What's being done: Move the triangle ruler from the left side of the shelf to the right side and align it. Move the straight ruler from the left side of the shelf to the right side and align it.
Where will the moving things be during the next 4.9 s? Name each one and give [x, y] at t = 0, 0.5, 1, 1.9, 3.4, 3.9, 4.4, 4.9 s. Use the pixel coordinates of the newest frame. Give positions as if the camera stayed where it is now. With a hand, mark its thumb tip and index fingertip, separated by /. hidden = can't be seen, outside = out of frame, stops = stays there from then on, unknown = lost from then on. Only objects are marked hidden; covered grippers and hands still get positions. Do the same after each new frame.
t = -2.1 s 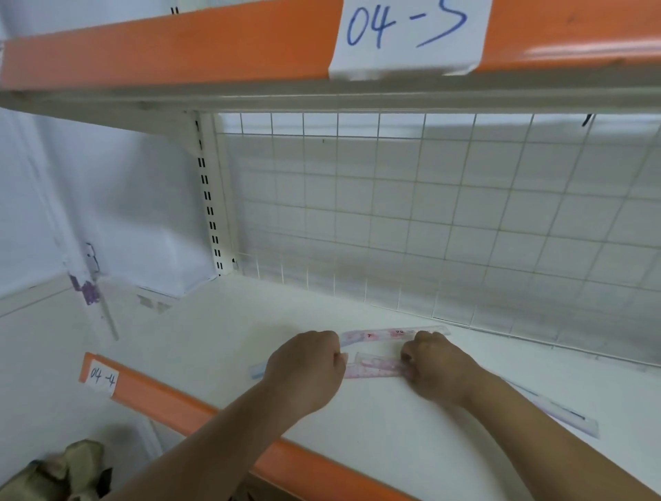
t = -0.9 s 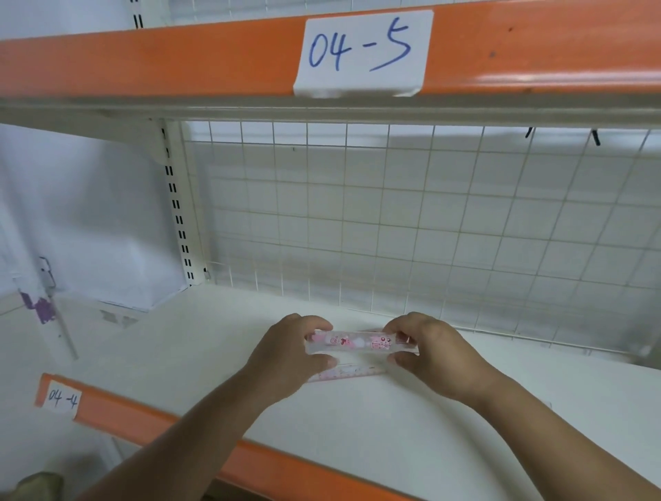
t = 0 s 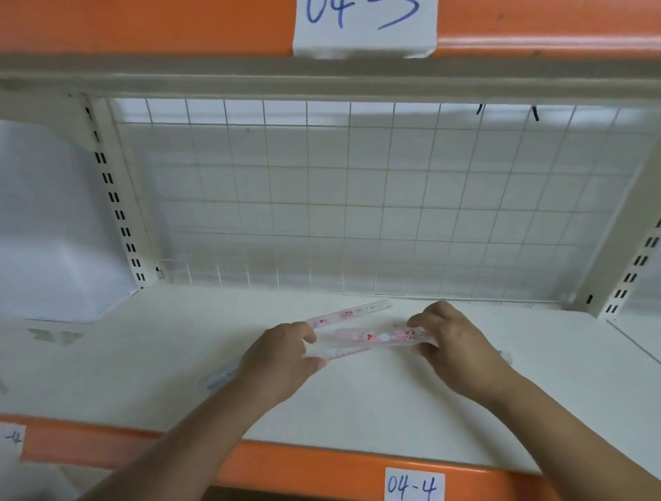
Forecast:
pink patterned straight ruler: [378, 337] [429, 362] [585, 398] outside outside outside outside outside
left hand: [324, 353]/[314, 333] [380, 364]/[375, 349] [510, 372]/[508, 365] outside outside outside outside outside
right hand: [416, 347]/[405, 326] [471, 381]/[462, 350] [653, 429]/[635, 388] outside outside outside outside outside

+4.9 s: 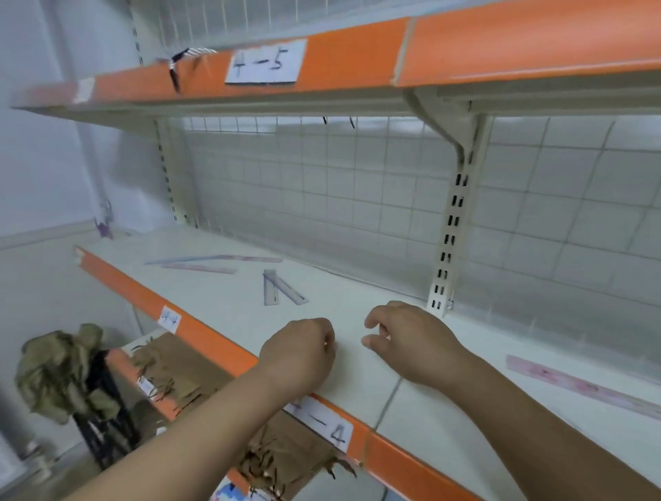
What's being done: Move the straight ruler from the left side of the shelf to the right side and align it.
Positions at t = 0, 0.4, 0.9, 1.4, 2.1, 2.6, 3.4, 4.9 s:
clear purple-tinted straight ruler: [286, 287] [286, 287] [286, 287] [280, 284] [285, 285] [278, 280] [272, 287] [629, 467]
left hand: [330, 332]/[329, 340] [230, 306]/[236, 311] [218, 289]/[225, 292] [228, 271]/[232, 278] [242, 267]/[244, 273] [242, 267]/[243, 273] [247, 287]/[251, 293] [501, 401]/[505, 413]
right hand: [357, 329]/[358, 316] [268, 308]/[275, 302] [279, 291]/[286, 295] [289, 288]/[300, 289] [298, 294]/[304, 285] [283, 284]/[294, 276] [285, 297]/[296, 281] outside

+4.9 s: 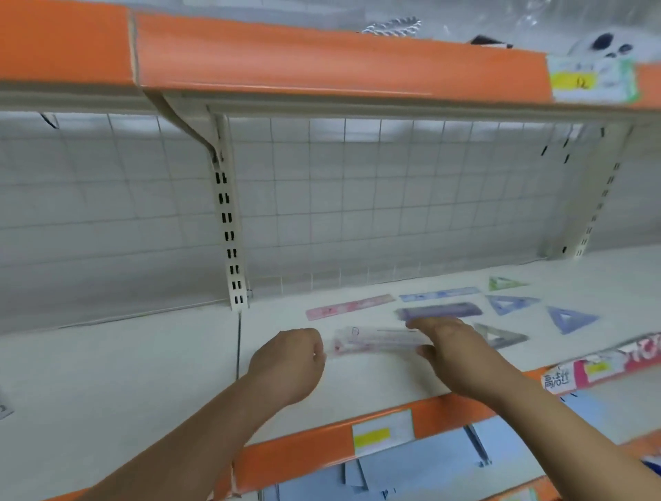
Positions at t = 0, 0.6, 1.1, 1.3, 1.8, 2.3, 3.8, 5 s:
clear purple-tinted straight ruler: [386, 338] [430, 312] [415, 314] [413, 316] [417, 314] [439, 308] stops
clear purple-tinted straight ruler: [4, 410] [4, 410] [4, 410] [4, 410] [4, 410] [4, 410] [4, 410] outside
left hand: [317, 346]/[322, 353] [385, 321]/[382, 329] [393, 328]/[389, 334] [395, 326]/[391, 333] [398, 325]/[392, 331] [350, 345]/[345, 352] outside outside
right hand: [414, 341]/[402, 314] [455, 307]/[440, 291] [448, 311]/[437, 307] [446, 312]/[435, 306] [441, 302]/[425, 286] [385, 314]/[370, 307] outside outside

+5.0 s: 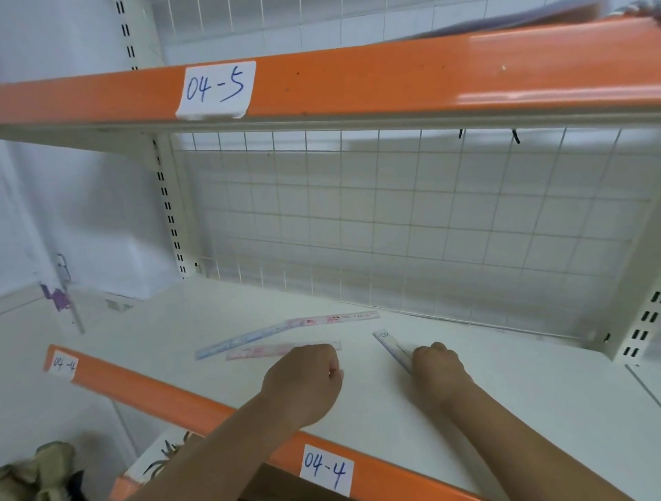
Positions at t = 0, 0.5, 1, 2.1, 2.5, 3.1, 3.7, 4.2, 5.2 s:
clear purple-tinted straight ruler: [398, 353] [395, 358] [391, 350] [382, 380] [451, 429] outside hidden outside outside
left hand: [340, 361]/[336, 369] [340, 361]/[337, 369] [336, 363]/[333, 371] [366, 390]/[354, 363] [406, 419]/[402, 406] outside outside outside outside
right hand: [424, 374]/[416, 368] [418, 373]/[422, 355] [416, 373]/[406, 347] [407, 382]/[392, 349] [495, 437]/[474, 394] outside unknown

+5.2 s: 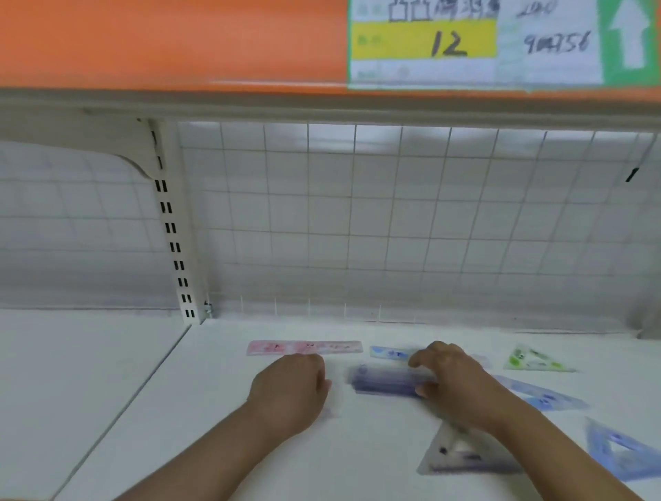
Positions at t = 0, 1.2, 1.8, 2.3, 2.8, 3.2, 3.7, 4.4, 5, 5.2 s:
left hand: [328, 370]/[320, 380] [178, 427]/[173, 431] outside outside outside outside outside outside outside outside
right hand: [413, 380]/[403, 359] [227, 421]/[219, 390] outside outside outside outside outside outside outside outside

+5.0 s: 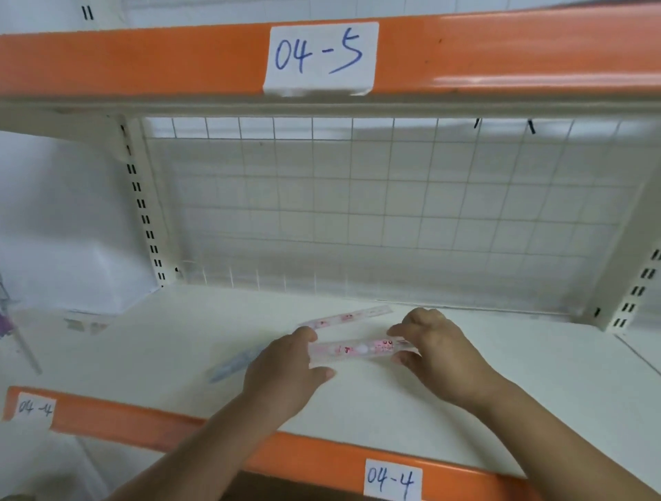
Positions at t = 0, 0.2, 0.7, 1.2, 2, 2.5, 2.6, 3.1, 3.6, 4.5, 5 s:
pink patterned straight ruler: [362, 348] [397, 358] [538, 398] outside outside outside outside outside outside outside outside
left hand: [334, 360]/[318, 330] [351, 367]/[341, 348] [466, 385]/[464, 378] outside outside outside outside outside outside outside outside
right hand: [397, 357]/[386, 334] [444, 381]/[433, 353] [586, 424]/[578, 387] outside outside outside outside outside outside outside outside

